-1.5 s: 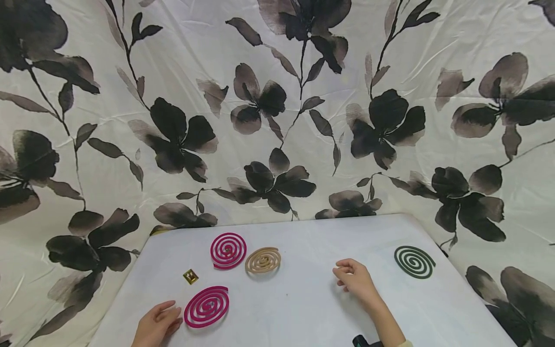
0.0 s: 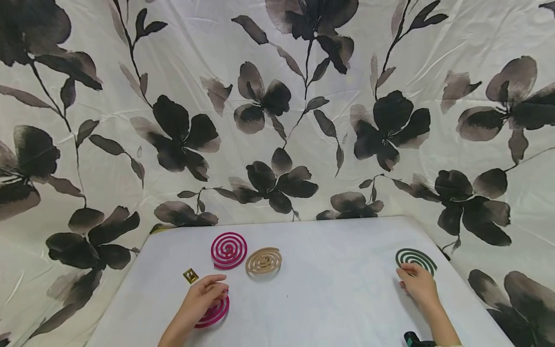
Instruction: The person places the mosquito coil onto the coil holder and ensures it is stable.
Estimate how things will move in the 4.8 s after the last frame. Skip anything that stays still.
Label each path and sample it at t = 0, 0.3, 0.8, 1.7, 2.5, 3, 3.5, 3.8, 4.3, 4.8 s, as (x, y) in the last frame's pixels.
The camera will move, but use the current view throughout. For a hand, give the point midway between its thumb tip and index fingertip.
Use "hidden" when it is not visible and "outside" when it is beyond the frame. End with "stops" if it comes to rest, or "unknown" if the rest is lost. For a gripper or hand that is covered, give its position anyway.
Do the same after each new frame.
green mosquito coil: (416, 262) (416, 262) (416, 262) (414, 262) (409, 263) (400, 265) (388, 267) (383, 267) (372, 269) (362, 273)
left hand: (217, 278) (224, 278) (236, 278) (257, 285) (266, 291) (272, 290) (279, 288) (286, 287) (293, 288) (299, 289)
right hand: (390, 267) (393, 268) (399, 268) (397, 269) (391, 274) (383, 276) (372, 279) (367, 280) (358, 283) (350, 287)

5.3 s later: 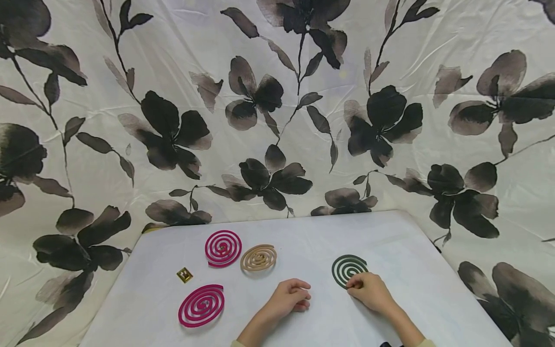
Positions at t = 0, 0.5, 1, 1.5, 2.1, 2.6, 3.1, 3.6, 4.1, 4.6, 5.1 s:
green mosquito coil: (349, 271) (347, 272) (349, 273) (349, 274) (348, 274) (343, 270) (328, 268) (316, 267) (300, 266) (285, 265) (269, 264)
left hand: (300, 288) (309, 286) (316, 277) (319, 271) (323, 272) (319, 269) (309, 262) (296, 263) (281, 263) (266, 262) (250, 262)
right hand: (338, 287) (340, 281) (351, 272) (351, 274) (350, 273) (345, 266) (332, 264) (315, 265) (300, 263) (284, 262) (267, 262)

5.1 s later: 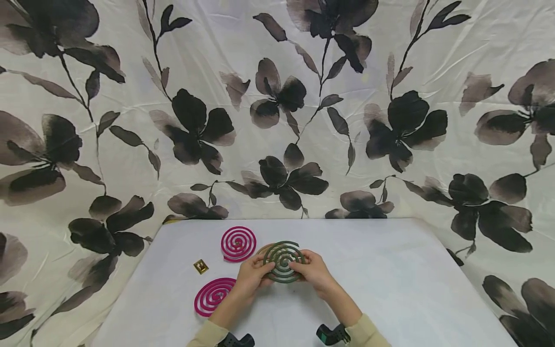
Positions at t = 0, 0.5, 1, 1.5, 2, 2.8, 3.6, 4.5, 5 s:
green mosquito coil: (284, 261) (270, 261) (249, 259) (230, 259) (217, 256) (203, 252) (199, 253) stops
left hand: (265, 258) (250, 257) (232, 256) (215, 258) (201, 256) (187, 250) (183, 252) (188, 258) (189, 258)
right hand: (282, 258) (265, 256) (247, 255) (229, 255) (217, 254) (205, 246) (199, 247) (198, 251) (198, 253)

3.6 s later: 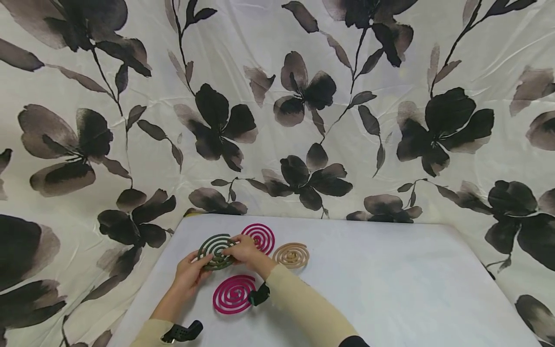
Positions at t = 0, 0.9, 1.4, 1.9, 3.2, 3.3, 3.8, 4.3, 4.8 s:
green mosquito coil: (218, 252) (217, 256) (218, 256) (218, 256) (217, 263) stops
left hand: (202, 250) (207, 256) (208, 256) (208, 255) (207, 262) stops
right hand: (218, 246) (217, 250) (216, 251) (218, 250) (217, 258) (217, 258) (217, 259) (218, 257) (223, 257)

